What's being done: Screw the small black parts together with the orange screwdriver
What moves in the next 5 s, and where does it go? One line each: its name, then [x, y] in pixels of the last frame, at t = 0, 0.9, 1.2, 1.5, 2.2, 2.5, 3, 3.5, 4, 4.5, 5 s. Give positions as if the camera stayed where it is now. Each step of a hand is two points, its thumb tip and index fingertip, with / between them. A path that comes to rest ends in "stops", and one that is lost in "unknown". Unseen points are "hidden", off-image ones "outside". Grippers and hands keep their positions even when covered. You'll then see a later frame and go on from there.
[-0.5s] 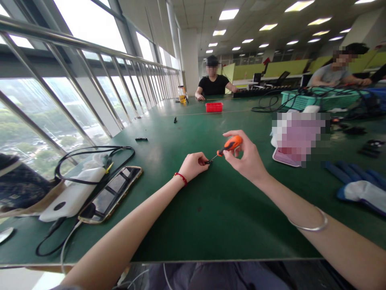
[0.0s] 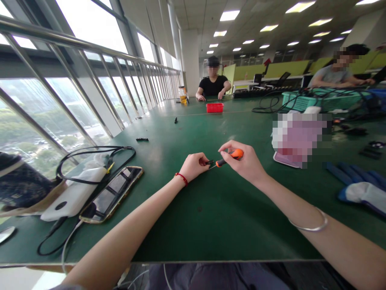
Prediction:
orange and black screwdriver: [228, 159] [234, 153] [234, 152] [233, 150] [230, 149] [232, 155] [230, 156] [229, 153] [230, 156] [233, 155] [233, 154]
right hand: [223, 154]/[222, 157] [234, 145]/[232, 153] [231, 143]/[232, 152] [227, 148]/[230, 140] [226, 152]/[227, 141] [225, 149]/[226, 151] [223, 154]/[224, 144] [225, 156]/[224, 144] [226, 150]/[225, 156] [230, 149]/[230, 159] [230, 149]/[230, 158]

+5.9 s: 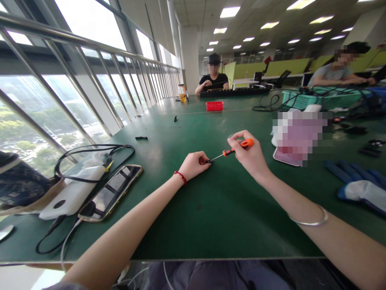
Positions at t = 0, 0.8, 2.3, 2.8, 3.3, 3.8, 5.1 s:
orange and black screwdriver: [235, 149] [232, 151] [228, 148] [230, 151] [230, 156] [229, 154] [226, 148]
right hand: [228, 141]/[233, 144] [224, 149]/[228, 139] [223, 154]/[224, 140] [222, 153]/[225, 139] [220, 153]/[222, 145] [222, 153]/[222, 147] [222, 154]/[225, 139]

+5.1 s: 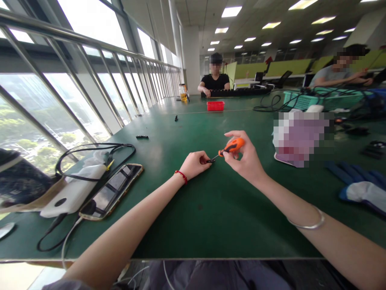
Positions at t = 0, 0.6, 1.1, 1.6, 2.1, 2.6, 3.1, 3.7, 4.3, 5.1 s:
orange and black screwdriver: [228, 148] [232, 156] [229, 152] [229, 150] [233, 156] [226, 156] [225, 158] [224, 160] [223, 160] [229, 153]
small black plastic part: [206, 160] [206, 161] [206, 161] [206, 160] [206, 161] [213, 157] [215, 158] [215, 161] stops
right hand: [224, 154]/[226, 139] [222, 153]/[223, 148] [223, 154]/[224, 143] [224, 154]/[225, 140] [225, 153]/[222, 156] [217, 162]/[216, 157] [220, 162]/[218, 160] [220, 164]/[218, 163] [218, 164]/[218, 162] [221, 156]/[219, 153]

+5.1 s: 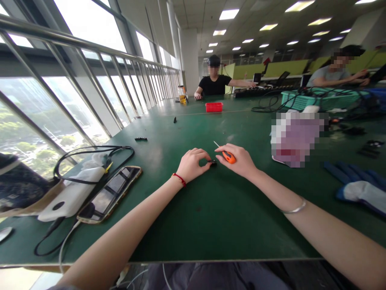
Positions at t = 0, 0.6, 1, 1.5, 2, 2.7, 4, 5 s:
orange and black screwdriver: [227, 155] [233, 152] [230, 155] [230, 156] [229, 156] [263, 132] [228, 159] [231, 150]
small black plastic part: [213, 164] [168, 147] [154, 151] [155, 152] [155, 152] [187, 154] [206, 163] [207, 163]
left hand: [210, 164]/[209, 163] [170, 149]/[169, 150] [153, 150]/[151, 150] [154, 149]/[152, 149] [155, 151]/[152, 152] [187, 154]/[185, 155] [209, 163]/[207, 164] [209, 164]/[209, 164]
right hand: [219, 157]/[217, 154] [226, 154]/[223, 154] [224, 157]/[221, 158] [223, 159]/[221, 159] [223, 159]/[220, 159] [255, 131]/[255, 128] [218, 159]/[221, 160] [223, 147]/[231, 151]

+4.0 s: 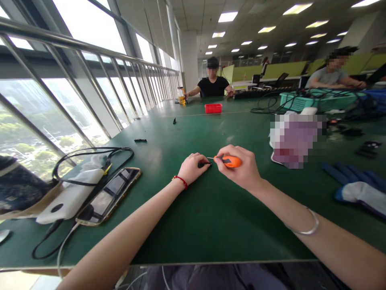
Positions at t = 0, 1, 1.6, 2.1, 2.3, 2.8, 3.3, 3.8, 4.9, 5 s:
orange and black screwdriver: [227, 161] [230, 152] [230, 153] [227, 149] [229, 155] [228, 156] [228, 153] stops
right hand: [217, 160]/[220, 161] [222, 149]/[230, 153] [222, 149]/[229, 154] [224, 153]/[230, 141] [221, 150]/[227, 148] [222, 151]/[225, 147] [223, 151]/[226, 143] [223, 153]/[227, 142] [221, 149]/[224, 145] [223, 149]/[225, 140]

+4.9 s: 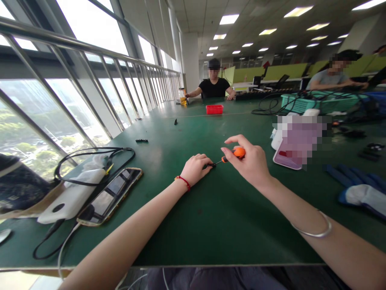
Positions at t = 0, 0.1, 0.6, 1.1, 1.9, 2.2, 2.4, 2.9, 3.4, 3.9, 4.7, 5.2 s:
orange and black screwdriver: [232, 155] [232, 152] [231, 151] [230, 150] [231, 155] [233, 157] [232, 152] [230, 147] [232, 149] [232, 157] [229, 151] [231, 158]
right hand: [224, 149]/[227, 146] [226, 150]/[228, 141] [228, 152]/[230, 139] [227, 153]/[230, 137] [224, 154]/[226, 142] [223, 152]/[229, 144] [226, 152]/[229, 140] [227, 152]/[232, 135] [226, 151]/[231, 137] [223, 153]/[228, 141] [225, 154]/[230, 138] [221, 155]/[227, 142]

